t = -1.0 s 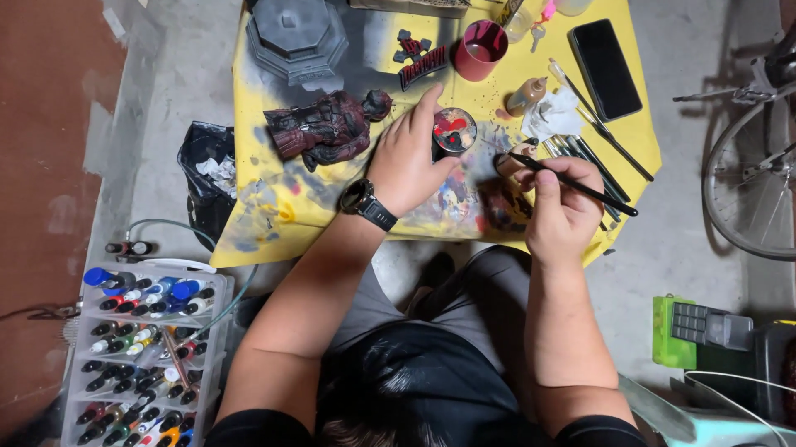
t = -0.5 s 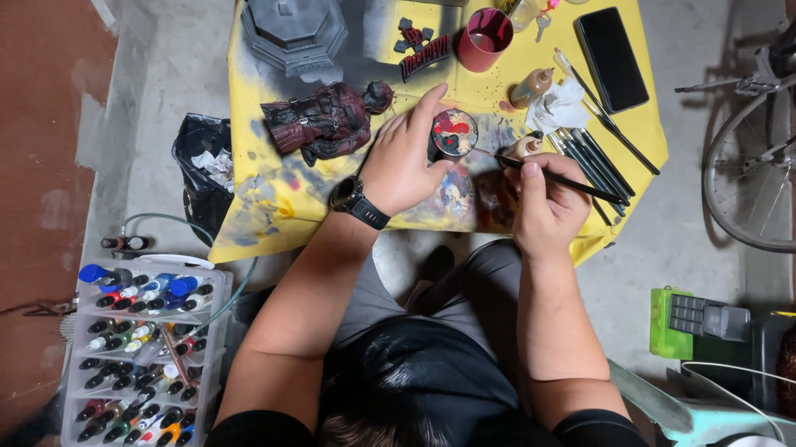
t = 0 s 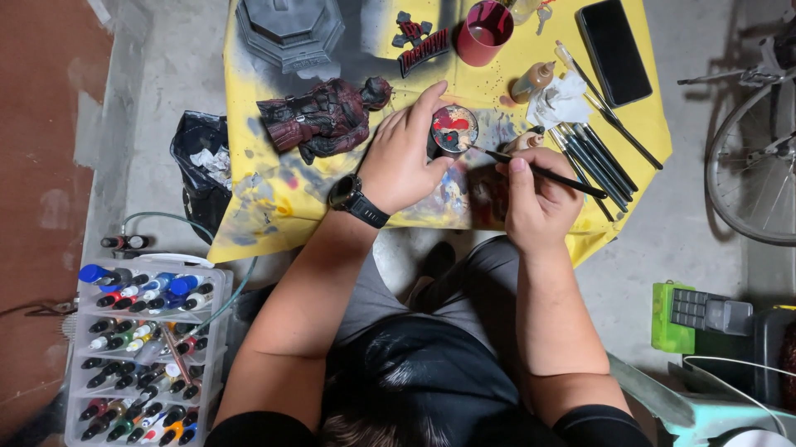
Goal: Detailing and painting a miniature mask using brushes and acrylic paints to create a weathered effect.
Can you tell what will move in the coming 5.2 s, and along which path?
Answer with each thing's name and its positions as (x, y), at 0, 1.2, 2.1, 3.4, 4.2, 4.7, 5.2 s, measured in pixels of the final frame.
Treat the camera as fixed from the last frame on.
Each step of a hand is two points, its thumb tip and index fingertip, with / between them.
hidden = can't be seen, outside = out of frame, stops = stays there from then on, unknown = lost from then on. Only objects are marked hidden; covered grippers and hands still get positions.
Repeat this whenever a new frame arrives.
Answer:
black fine-tipped paintbrush: (544, 173) (596, 271) (651, 357) (597, 313) (595, 314) (590, 329) (596, 332)
left hand: (447, 163)/(442, 82) (460, 163)/(450, 85) (620, 383)/(604, 386) (583, 325)/(567, 329) (585, 324)/(571, 328) (588, 332)/(570, 345) (590, 336)/(576, 350)
right hand: (515, 159)/(512, 162) (572, 262)/(568, 247) (648, 352)/(664, 332) unknown

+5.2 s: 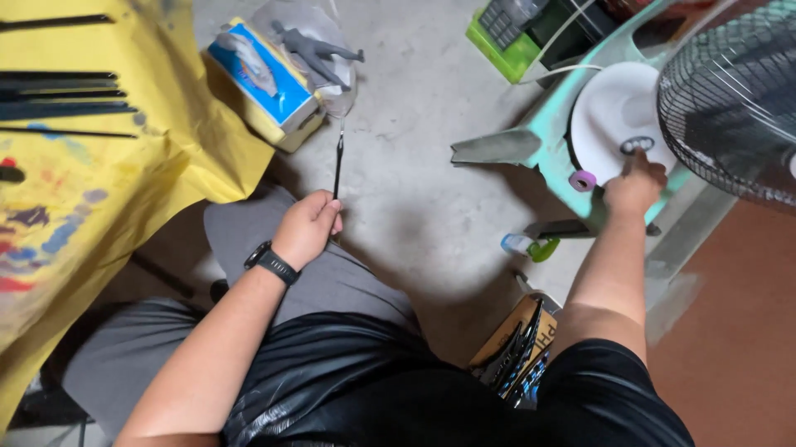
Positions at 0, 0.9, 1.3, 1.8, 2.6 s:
black fine-tipped paintbrush: (336, 192) (257, 231) (67, 257) outside outside
left hand: (336, 202)/(336, 226) (260, 283)/(279, 286) (78, 347)/(108, 341) outside outside
right hand: (623, 178)/(641, 148) (278, 247)/(259, 237) (115, 318)/(98, 266) outside outside

